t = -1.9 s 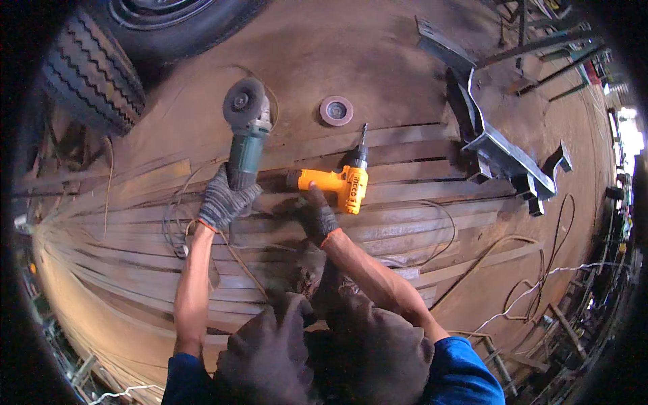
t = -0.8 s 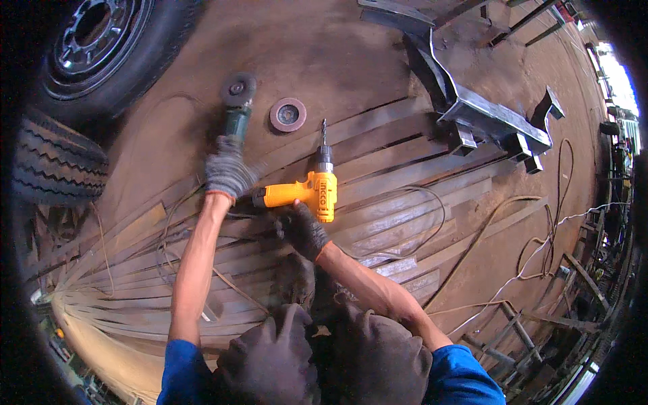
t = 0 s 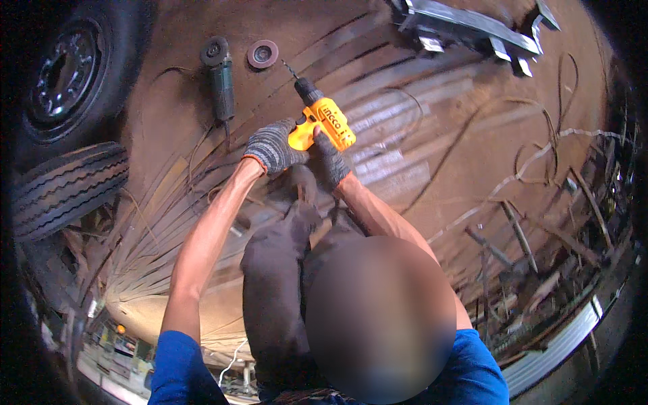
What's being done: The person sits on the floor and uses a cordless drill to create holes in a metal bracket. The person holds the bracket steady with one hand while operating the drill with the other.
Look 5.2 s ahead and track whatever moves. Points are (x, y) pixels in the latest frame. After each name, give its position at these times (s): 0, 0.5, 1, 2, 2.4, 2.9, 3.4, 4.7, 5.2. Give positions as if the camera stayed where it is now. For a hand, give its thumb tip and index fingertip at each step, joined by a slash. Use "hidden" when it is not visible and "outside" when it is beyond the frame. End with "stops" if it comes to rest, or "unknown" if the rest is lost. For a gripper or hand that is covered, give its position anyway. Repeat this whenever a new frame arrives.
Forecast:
yellow cordless drill: (324, 118) (478, 351) (485, 331) (604, 230) (628, 169) hidden hidden (535, 25) (505, 32)
right hand: (319, 127)/(303, 126) (399, 289)/(399, 279) (495, 327)/(497, 315) (609, 231)/(604, 221) (633, 164)/(627, 156) unknown

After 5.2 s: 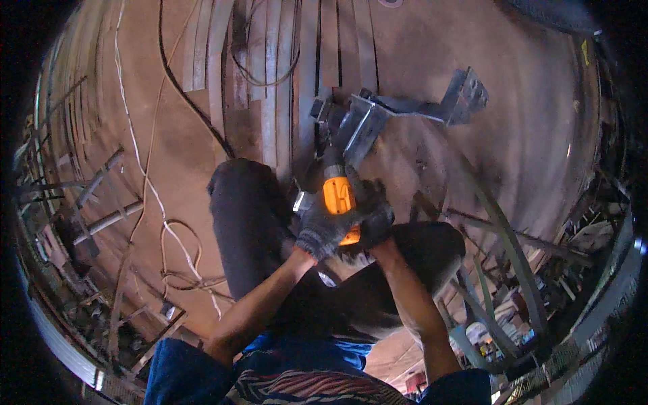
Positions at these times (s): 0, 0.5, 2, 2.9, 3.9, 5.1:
yellow cordless drill: (337, 194) (329, 184) (329, 183) (327, 192) stops
left hand: (360, 215)/(347, 198) (346, 201)/(340, 189) (343, 196)/(341, 189) (351, 219)/(331, 192) (347, 224)/(338, 203) (347, 225)/(338, 204)
right hand: (352, 203)/(354, 181) (336, 201)/(340, 168) (339, 193)/(337, 170) (335, 190)/(336, 168) stops

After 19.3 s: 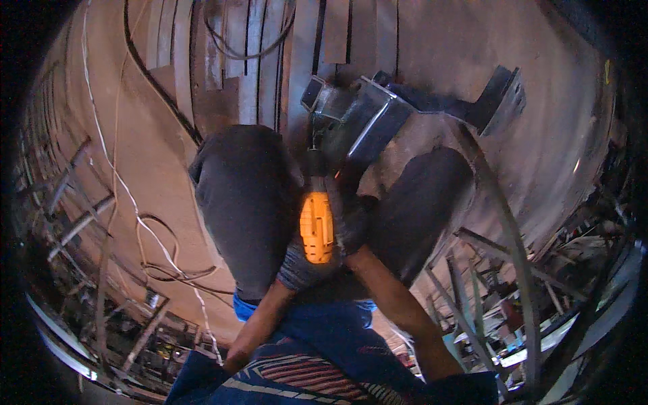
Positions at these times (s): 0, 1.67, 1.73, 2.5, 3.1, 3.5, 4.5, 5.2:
yellow cordless drill: (317, 219) (329, 222) (328, 222) (318, 220) (304, 219) stops
left hand: (339, 253)/(334, 229) (347, 257)/(342, 231) (348, 256)/(342, 229) (344, 256)/(334, 227) (325, 253)/(318, 226) stops
right hand: (329, 206)/(330, 183) (334, 212)/(333, 190) (334, 211)/(333, 190) (332, 204)/(332, 183) (322, 204)/(319, 179) (333, 189)/(343, 165) (314, 195)/(323, 173) (322, 200)/(326, 175)

